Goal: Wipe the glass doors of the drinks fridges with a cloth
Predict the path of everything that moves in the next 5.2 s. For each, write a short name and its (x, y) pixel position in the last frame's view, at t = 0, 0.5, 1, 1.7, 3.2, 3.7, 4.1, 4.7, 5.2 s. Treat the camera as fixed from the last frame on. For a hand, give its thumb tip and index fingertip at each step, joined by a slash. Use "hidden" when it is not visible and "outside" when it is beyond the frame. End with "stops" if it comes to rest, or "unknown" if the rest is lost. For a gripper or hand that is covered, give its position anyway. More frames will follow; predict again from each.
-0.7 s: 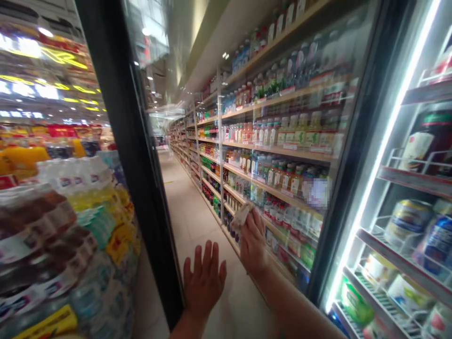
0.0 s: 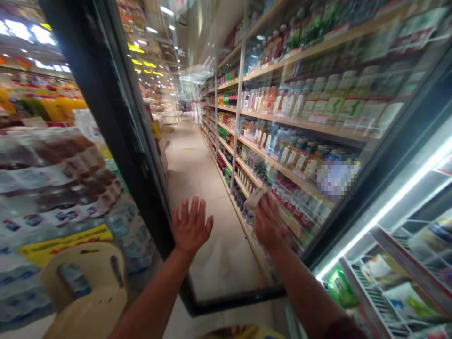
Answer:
crumpled off-white cloth: (255, 199) (283, 192) (282, 178) (260, 207) (236, 207) (235, 204) (234, 215) (284, 184) (261, 174)
glass fridge door with metal frame: (244, 141) (236, 149) (237, 146) (237, 147) (244, 146) stops
right hand: (261, 211)/(253, 199) (281, 210)/(276, 197) (275, 201)/(272, 186) (267, 218)/(258, 206) (238, 220)/(234, 214) (248, 216)/(234, 208) (247, 222)/(234, 215) (277, 203)/(275, 191) (261, 200)/(254, 185)

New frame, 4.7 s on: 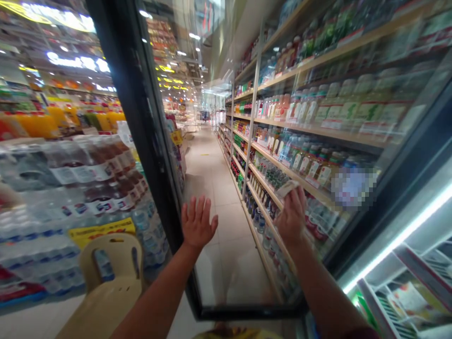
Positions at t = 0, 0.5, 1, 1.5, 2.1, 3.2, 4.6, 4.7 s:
crumpled off-white cloth: (288, 190) (265, 179) (228, 164) (316, 161) (330, 207) (231, 194) (213, 228) (234, 197)
left hand: (215, 214)/(209, 202) (215, 215)/(209, 201) (215, 215)/(209, 201) (215, 214)/(208, 201) (214, 215)/(208, 203) (215, 175)/(199, 149) (211, 161)/(198, 135) (211, 161)/(198, 134)
right hand: (282, 209)/(278, 196) (264, 204)/(256, 188) (236, 190)/(223, 173) (305, 186)/(309, 167) (321, 212)/(327, 199) (250, 202)/(231, 189) (228, 233)/(213, 225) (247, 214)/(234, 202)

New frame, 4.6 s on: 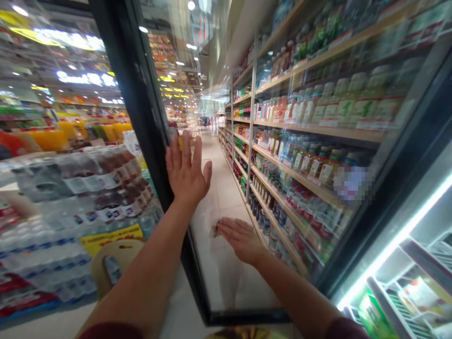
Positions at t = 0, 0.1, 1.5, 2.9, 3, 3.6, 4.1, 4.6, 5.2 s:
crumpled off-white cloth: (218, 228) (236, 197) (242, 147) (195, 243) (228, 298) hidden hidden hidden outside
glass fridge door with metal frame: (258, 155) (260, 153) (266, 156) (276, 186) (287, 196) hidden outside hidden hidden
right hand: (232, 232)/(217, 224) (249, 213)/(236, 201) (254, 167)/(242, 149) (201, 289)/(183, 256) outside/(205, 324) unknown

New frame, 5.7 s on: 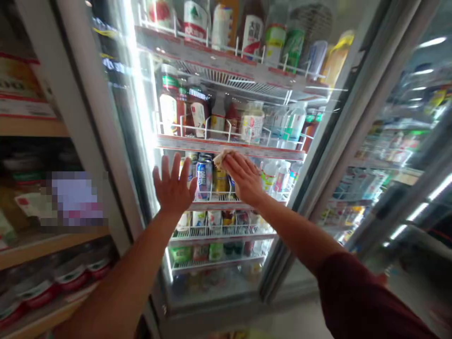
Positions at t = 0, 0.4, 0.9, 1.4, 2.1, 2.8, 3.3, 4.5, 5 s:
crumpled off-white cloth: (223, 159) (214, 169) (214, 166) (217, 138) (246, 129) (173, 137) (206, 192) (244, 187) (257, 210)
left hand: (196, 179)/(187, 160) (227, 185)/(221, 162) (216, 178)/(222, 160) (211, 156)/(220, 135) (239, 155)/(251, 141) (202, 164)/(201, 140) (195, 200)/(204, 187) (232, 197)/(244, 185) (247, 214)/(261, 205)
right hand: (236, 174)/(226, 156) (250, 175)/(254, 152) (274, 179)/(274, 165) (274, 183)/(275, 169) (275, 185)/(275, 170) (275, 184)/(275, 170) stops

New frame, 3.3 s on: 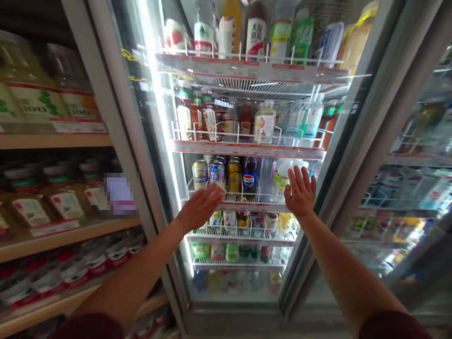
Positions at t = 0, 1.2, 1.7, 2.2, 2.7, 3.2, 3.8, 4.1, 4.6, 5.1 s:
crumpled off-white cloth: (215, 191) (251, 187) (268, 212) (234, 205) hidden hidden (212, 197) (225, 168) (254, 162) (260, 165)
left hand: (206, 199)/(213, 187) (240, 197)/(250, 185) (257, 215)/(272, 207) (233, 214)/(241, 202) unknown

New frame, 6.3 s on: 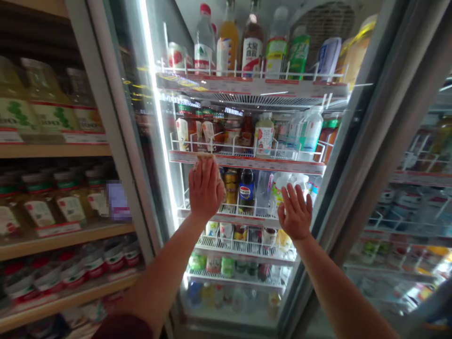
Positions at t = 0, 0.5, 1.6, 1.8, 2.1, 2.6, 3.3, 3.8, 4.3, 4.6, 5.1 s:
crumpled off-white cloth: (206, 164) (194, 171) (179, 213) (163, 177) (170, 211) (204, 201) (227, 167) (235, 172) (260, 203) (239, 167) (263, 190)
left hand: (224, 190)/(221, 172) (215, 195)/(209, 177) (196, 220)/(186, 206) (187, 201)/(177, 184) (190, 219)/(179, 206) (215, 213)/(211, 199) (243, 197)/(243, 178) (246, 199)/(250, 181) (250, 213)/(265, 200) (242, 197)/(253, 180) (252, 211)/(267, 199)

